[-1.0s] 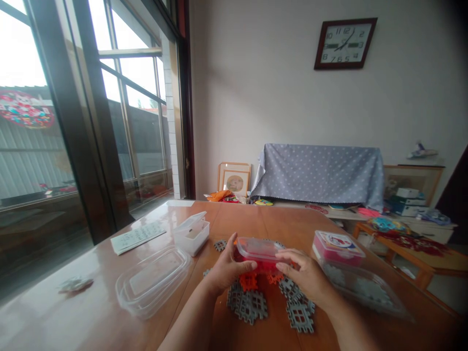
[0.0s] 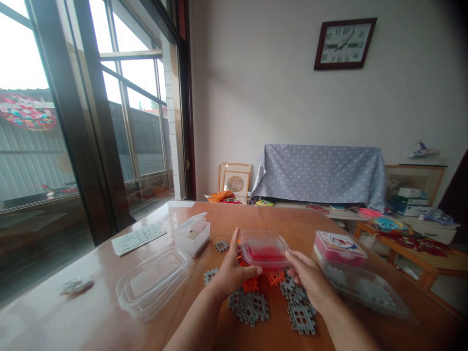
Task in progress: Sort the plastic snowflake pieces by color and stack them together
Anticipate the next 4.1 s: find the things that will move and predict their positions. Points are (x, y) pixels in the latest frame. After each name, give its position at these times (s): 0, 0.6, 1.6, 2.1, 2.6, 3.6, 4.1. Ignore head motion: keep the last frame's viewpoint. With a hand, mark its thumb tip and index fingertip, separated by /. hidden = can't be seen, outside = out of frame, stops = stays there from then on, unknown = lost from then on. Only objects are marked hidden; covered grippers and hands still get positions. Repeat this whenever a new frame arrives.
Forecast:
clear plastic container: (263, 254) (263, 256) (253, 248) (251, 242) (251, 237) (257, 254) (264, 256)
clear plastic lid: (265, 246) (270, 242) (291, 236) (289, 237) (294, 238) (279, 244) (266, 249)
red snowflake pieces: (263, 255) (262, 257) (255, 248) (258, 250) (271, 283) stops
left hand: (260, 271)/(235, 231) (258, 268)/(241, 235) (238, 245)/(232, 241) (249, 259)/(241, 237) (248, 255)/(238, 232) (236, 243)/(234, 244) (241, 244)/(239, 247)
right hand: (287, 254)/(284, 255) (291, 252)/(290, 251) (302, 251)/(301, 255) (303, 251)/(302, 255) (305, 252)/(303, 255) (299, 252)/(300, 254) (292, 249)/(288, 252)

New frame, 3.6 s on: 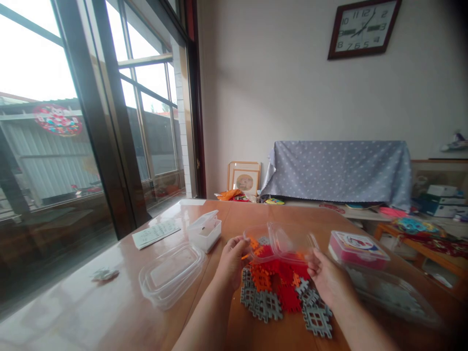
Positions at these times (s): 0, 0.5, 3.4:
clear plastic container: (269, 252) (276, 253) (286, 260)
clear plastic lid: (291, 242) (278, 246) (287, 253)
left hand: (248, 240)/(246, 241) (253, 241)/(251, 244) (270, 252)/(265, 250)
right hand: (312, 250)/(313, 252) (305, 248)/(301, 250) (315, 251)/(310, 246)

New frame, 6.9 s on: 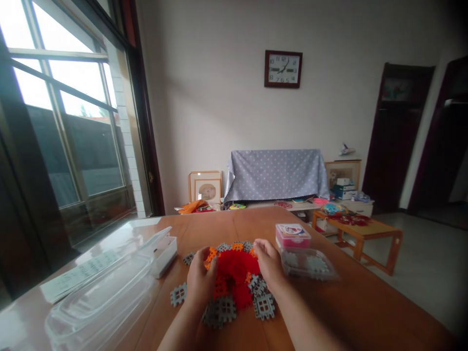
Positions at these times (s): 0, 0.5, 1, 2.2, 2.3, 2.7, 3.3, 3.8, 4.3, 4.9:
clear plastic container: (308, 266) (308, 266) hidden (226, 260) (224, 260) (231, 257) (230, 261) (228, 260) (230, 260) (232, 261)
clear plastic lid: (309, 260) (309, 260) hidden (225, 252) (223, 253) (231, 248) (230, 251) (228, 249) (230, 249) (233, 248)
gray snowflake pieces: (313, 265) (313, 265) hidden (226, 260) (225, 261) (231, 258) stops
left hand: (216, 258)/(211, 251) (220, 261)/(218, 256) (219, 259)/(219, 257) (232, 281)/(215, 243) (230, 278)/(214, 242) (223, 270)/(208, 242) (219, 263)/(209, 245) (213, 258)/(216, 250) (218, 263)/(217, 248) (221, 268)/(212, 244)

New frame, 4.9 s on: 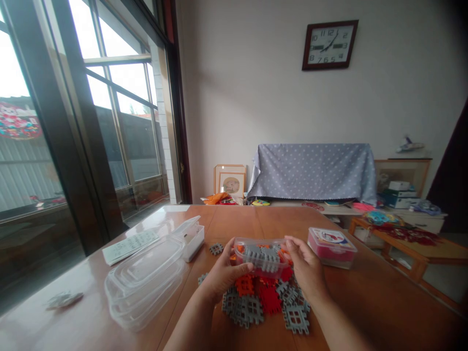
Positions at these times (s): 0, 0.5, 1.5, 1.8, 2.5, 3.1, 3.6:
clear plastic container: (260, 260) (257, 261) (249, 242) (249, 238) (237, 234) (252, 247) (252, 248)
clear plastic lid: (262, 247) (262, 238) (282, 223) (285, 226) (282, 223) (254, 239) (254, 240)
gray snowflake pieces: (262, 259) (261, 260) (251, 245) (264, 256) (264, 262) stops
left hand: (250, 266)/(240, 239) (237, 250)/(240, 249) (249, 264)/(230, 233) (249, 263)/(233, 232) (231, 243)/(214, 234) (230, 242)/(229, 245) (229, 242)/(231, 246)
right hand: (290, 243)/(286, 238) (290, 244)/(287, 240) (303, 242)/(302, 244) (303, 244)/(301, 247) (300, 242)/(299, 244) (281, 251)/(279, 243) (286, 247)/(285, 239)

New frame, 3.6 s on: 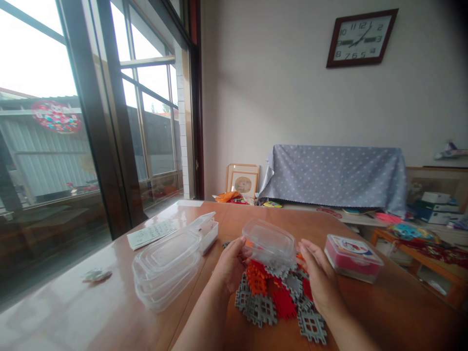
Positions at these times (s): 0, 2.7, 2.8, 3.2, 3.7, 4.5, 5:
clear plastic container: (268, 248) (179, 236) stops
clear plastic lid: (270, 240) (179, 230) stops
left hand: (245, 239)/(246, 243) (246, 250)/(240, 245) (254, 256)/(245, 244) (275, 279)/(263, 252) (254, 258)/(254, 257) (238, 249)/(232, 241) (256, 261)/(261, 249)
right hand: (304, 250)/(302, 242) (276, 233)/(280, 232) (278, 240)/(286, 236) (277, 247)/(280, 245) (276, 241)/(276, 236) (290, 238)/(290, 232) outside/(255, 291)

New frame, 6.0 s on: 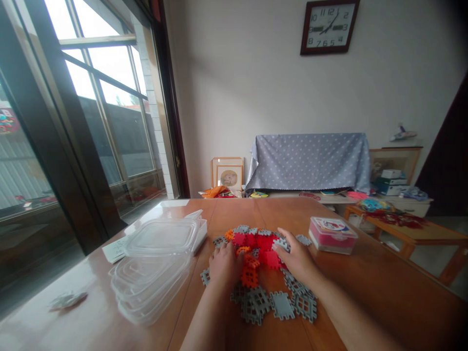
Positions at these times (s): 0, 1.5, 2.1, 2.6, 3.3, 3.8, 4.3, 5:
left hand: (241, 252)/(236, 256) (250, 261)/(236, 246) (261, 268)/(252, 244) (252, 263)/(250, 250) (229, 252)/(221, 234) (233, 246)/(228, 235) (263, 273)/(256, 248) (244, 252)/(245, 236)
right hand: (277, 246)/(278, 229) (243, 235)/(241, 232) (259, 230)/(264, 228) (262, 232)/(261, 230) (264, 254)/(260, 243) (277, 261)/(271, 235) (276, 242)/(273, 229) (320, 227)/(319, 219)

